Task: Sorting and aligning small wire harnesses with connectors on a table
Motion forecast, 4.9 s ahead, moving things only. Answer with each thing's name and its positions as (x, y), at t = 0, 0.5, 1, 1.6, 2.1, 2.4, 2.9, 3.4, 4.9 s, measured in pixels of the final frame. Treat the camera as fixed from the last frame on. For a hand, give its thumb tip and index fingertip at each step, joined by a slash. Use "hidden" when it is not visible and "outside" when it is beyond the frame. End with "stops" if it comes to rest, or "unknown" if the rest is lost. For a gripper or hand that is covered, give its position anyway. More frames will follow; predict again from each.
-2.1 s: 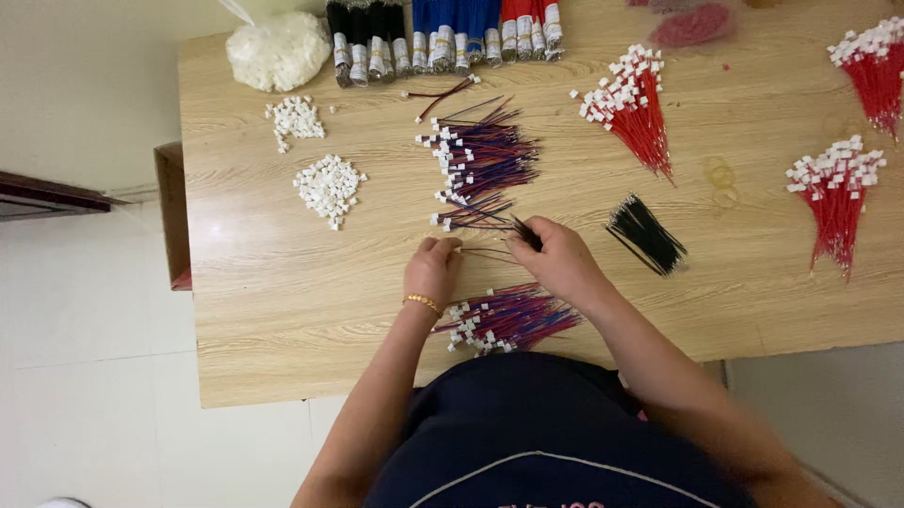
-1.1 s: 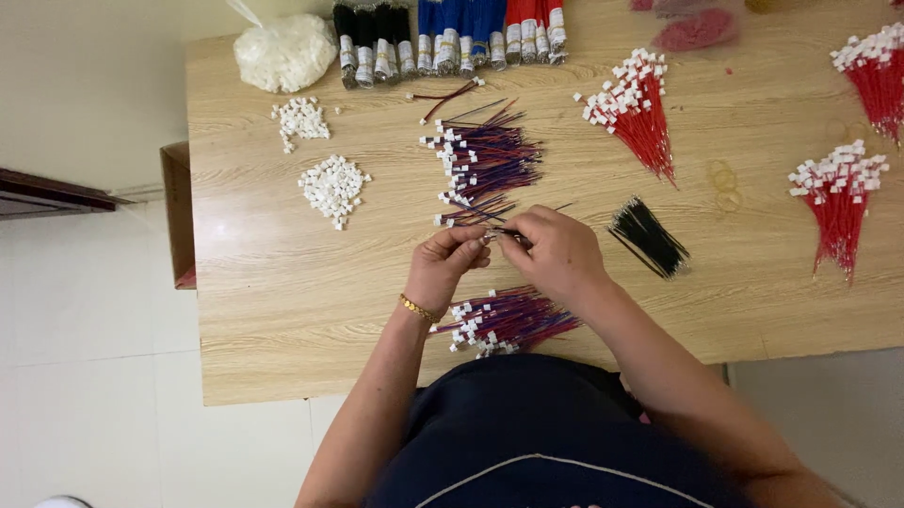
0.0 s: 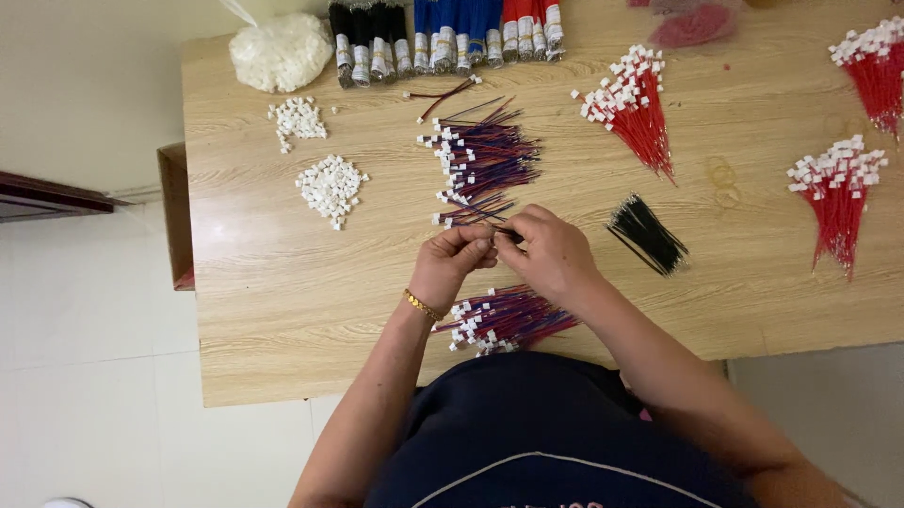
bunch of black wires: (511, 234) (580, 181) (530, 233) (526, 240) (527, 234) (523, 236) (519, 235) (544, 188) (519, 244)
red and blue wire harness with white connector: hidden hidden (509, 290) (506, 243) (504, 240) (500, 240) (501, 239) (493, 226) hidden
left hand: (485, 243)/(488, 232) (484, 262)/(487, 241) (494, 293)/(492, 293) (496, 248)/(493, 237) (488, 239)/(490, 232) (482, 241)/(486, 229) (484, 242)/(487, 229) (466, 230)/(461, 210) (482, 242)/(487, 238)
right hand: (498, 241)/(505, 238) (563, 182)/(558, 188) (516, 239)/(513, 231) (511, 247)/(508, 240) (504, 242)/(507, 239) (502, 244)/(507, 239) (500, 241)/(509, 239) (532, 190)/(532, 193) (503, 247)/(507, 246)

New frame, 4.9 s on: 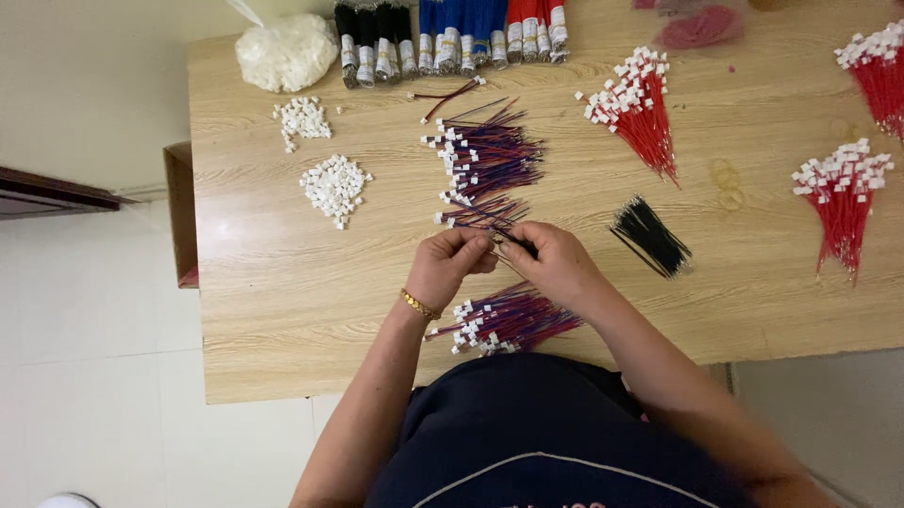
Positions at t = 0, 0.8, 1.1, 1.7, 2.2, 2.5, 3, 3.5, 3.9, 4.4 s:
bunch of black wires: (521, 244) (526, 237) (525, 236) (523, 234) (512, 234) (563, 189) (532, 224) (525, 238) stops
red and blue wire harness with white connector: (501, 248) (501, 245) (500, 244) (498, 240) (497, 239) (495, 220) hidden hidden hidden hidden
red and blue wire harness with white connector: hidden hidden hidden hidden hidden hidden (496, 305) (507, 246) stops
left hand: (484, 242)/(489, 238) (485, 240)/(490, 237) (482, 240)/(489, 232) (483, 243)/(486, 229) (483, 242)/(486, 230) (464, 232)/(466, 218) (473, 316)/(470, 305) (484, 268)/(486, 257) (488, 249)/(489, 241) (488, 246)/(488, 242)
right hand: (505, 247)/(509, 246) (502, 242)/(505, 241) (505, 242)/(509, 239) (506, 239)/(509, 240) (497, 239)/(503, 240) (552, 187)/(548, 192) (522, 225)/(522, 227) (507, 239)/(504, 245) (503, 245)/(505, 240) (502, 249)/(502, 246)

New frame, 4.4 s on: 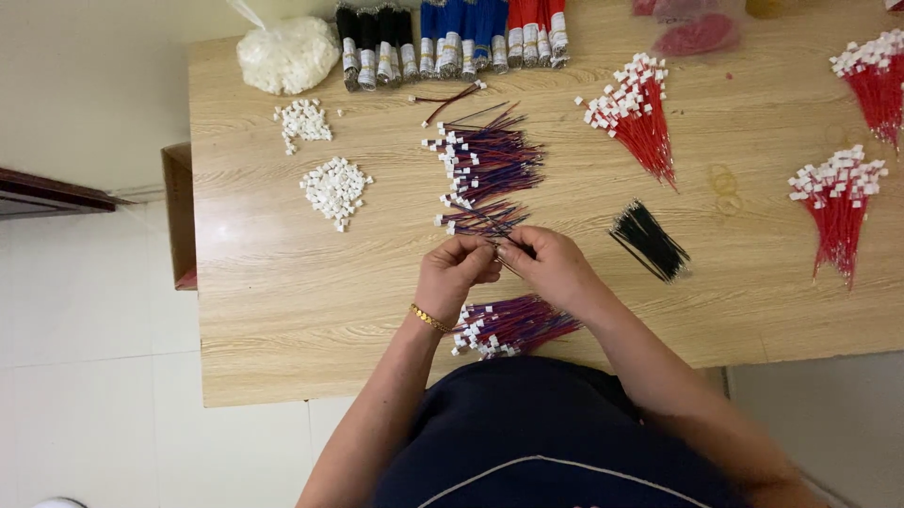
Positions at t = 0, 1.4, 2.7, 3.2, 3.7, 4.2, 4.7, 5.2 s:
bunch of black wires: (521, 247) (520, 243) (523, 216) (541, 228) (531, 231) stops
red and blue wire harness with white connector: (501, 251) (500, 248) (496, 232) hidden hidden hidden hidden hidden
red and blue wire harness with white connector: hidden hidden hidden (507, 300) (511, 291) (501, 252) (501, 241) (501, 235)
left hand: (489, 249)/(489, 245) (478, 244)/(485, 237) (474, 232)/(476, 230) (490, 313)/(485, 304) (493, 300)/(493, 293) (483, 250)/(487, 239) (486, 239)/(487, 233) (486, 236)/(491, 227)
right hand: (504, 252)/(503, 250) (503, 247)/(512, 248) (512, 223)/(521, 230) (528, 232)/(530, 236) (518, 231)/(510, 233) (512, 240)/(505, 232) (509, 241)/(503, 240) (502, 235)/(504, 233)

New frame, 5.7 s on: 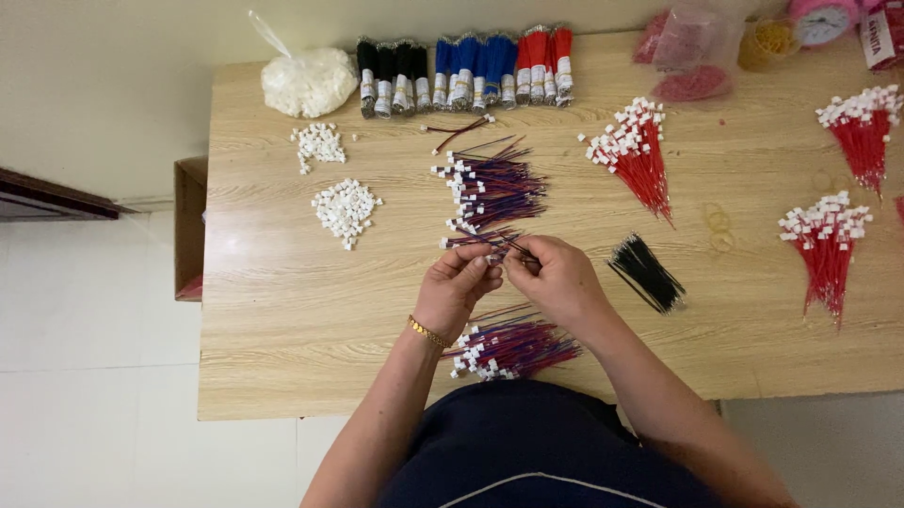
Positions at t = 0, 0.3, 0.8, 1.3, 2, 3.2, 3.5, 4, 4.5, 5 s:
bunch of black wires: (524, 254) (523, 256) (516, 252) (530, 240) (519, 268) (520, 262) (515, 262) (510, 265) (505, 262) (553, 222)
red and blue wire harness with white connector: hidden hidden hidden (495, 314) (500, 277) (508, 261) (503, 266) (502, 269) (500, 270) (493, 259)
left hand: (483, 261)/(488, 250) (486, 262)/(490, 252) (484, 258)/(487, 250) (468, 332)/(465, 313) (485, 276)/(488, 265) (481, 267)/(492, 257) (485, 268)/(491, 258) (482, 268)/(486, 265) (488, 271)/(493, 266) (473, 290)/(478, 268)
right hand: (506, 262)/(511, 257) (508, 264)/(512, 259) (501, 246)/(508, 254) (528, 254)/(528, 252) (511, 274)/(509, 268) (510, 263)/(514, 262) (506, 263)/(509, 259) (502, 270)/(508, 268) (500, 270)/(507, 268) (542, 231)/(544, 236)

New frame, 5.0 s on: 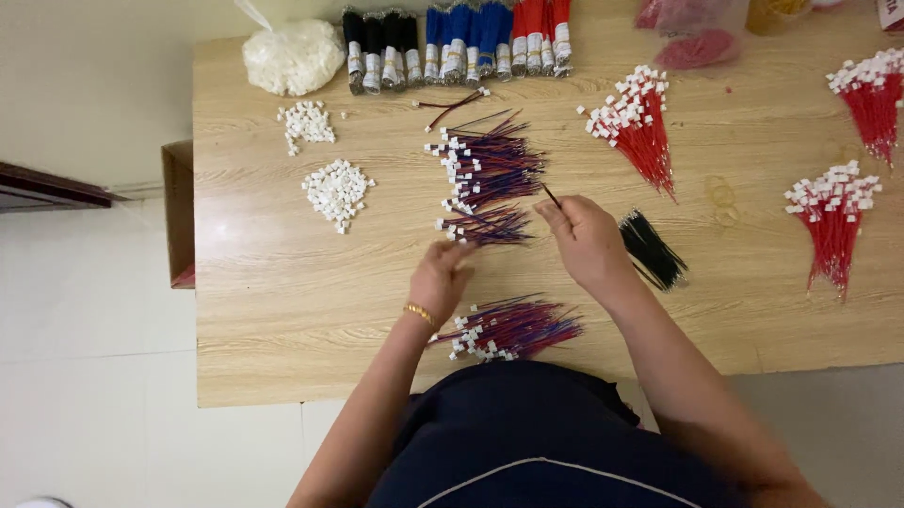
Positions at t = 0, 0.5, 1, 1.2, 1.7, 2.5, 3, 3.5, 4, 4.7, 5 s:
bunch of black wires: (554, 199) (528, 235) (525, 241) (520, 242) (525, 237) (521, 239) (522, 239) (542, 205) (521, 245) hidden hidden
red and blue wire harness with white connector: hidden (501, 300) (508, 266) (504, 251) (505, 249) (500, 241) (506, 242) (491, 234) hidden hidden hidden
red and blue wire harness with white connector: hidden hidden hidden hidden hidden hidden hidden hidden (492, 305) (496, 243) (498, 237)
left hand: (473, 270)/(477, 248) (478, 301)/(476, 300) (484, 269)/(490, 252) (493, 248)/(489, 233) (494, 248)/(495, 242) (482, 242)/(481, 224) (493, 244)/(492, 232) (478, 313)/(472, 293) (460, 317)/(465, 309) (478, 251)/(483, 241) (483, 238)/(484, 224)
right hand: (543, 209)/(545, 214) (525, 241)/(519, 232) (517, 246)/(513, 246) (513, 248)/(507, 248) (508, 244)/(506, 247) (503, 244)/(507, 245) (508, 241)/(511, 240) (551, 212)/(547, 215) (518, 249)/(517, 248) (507, 239)/(509, 237) (511, 234)/(515, 234)

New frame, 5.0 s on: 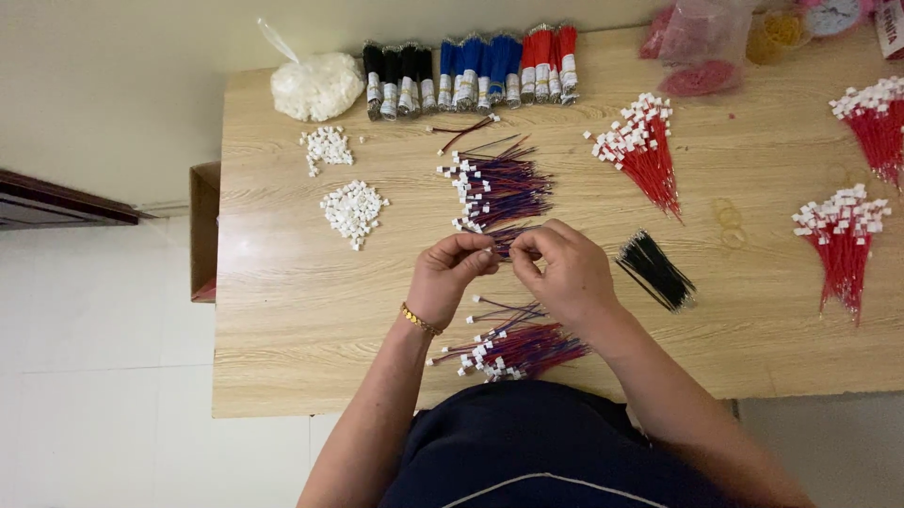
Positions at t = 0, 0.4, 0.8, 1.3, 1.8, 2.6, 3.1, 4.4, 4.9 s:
red and blue wire harness with white connector: (503, 254) (500, 251) (505, 253) (509, 250) (512, 219) hidden hidden hidden hidden
second bunch of black wires: hidden hidden hidden hidden hidden (644, 252) (686, 225) (483, 260) (488, 223)
small pile of red, blue and black harnesses: (500, 238) (500, 238) (500, 238) (500, 238) (500, 238) (500, 238) (500, 238) (496, 239) (493, 205)
left hand: (489, 256)/(490, 242) (482, 257)/(485, 240) (486, 254)/(488, 239) (491, 255)/(489, 239) (490, 237)/(483, 226) (484, 314)/(485, 307) (495, 304)/(497, 293) (475, 310)/(469, 309) (476, 306)/(475, 299)
right hand: (515, 251)/(519, 251) (507, 254)/(511, 256) (511, 254)/(518, 255) (510, 254)/(515, 255) (550, 230)/(542, 213) (645, 248)/(654, 250) (683, 237)/(690, 235) (476, 274)/(482, 268) (488, 231)/(491, 238)

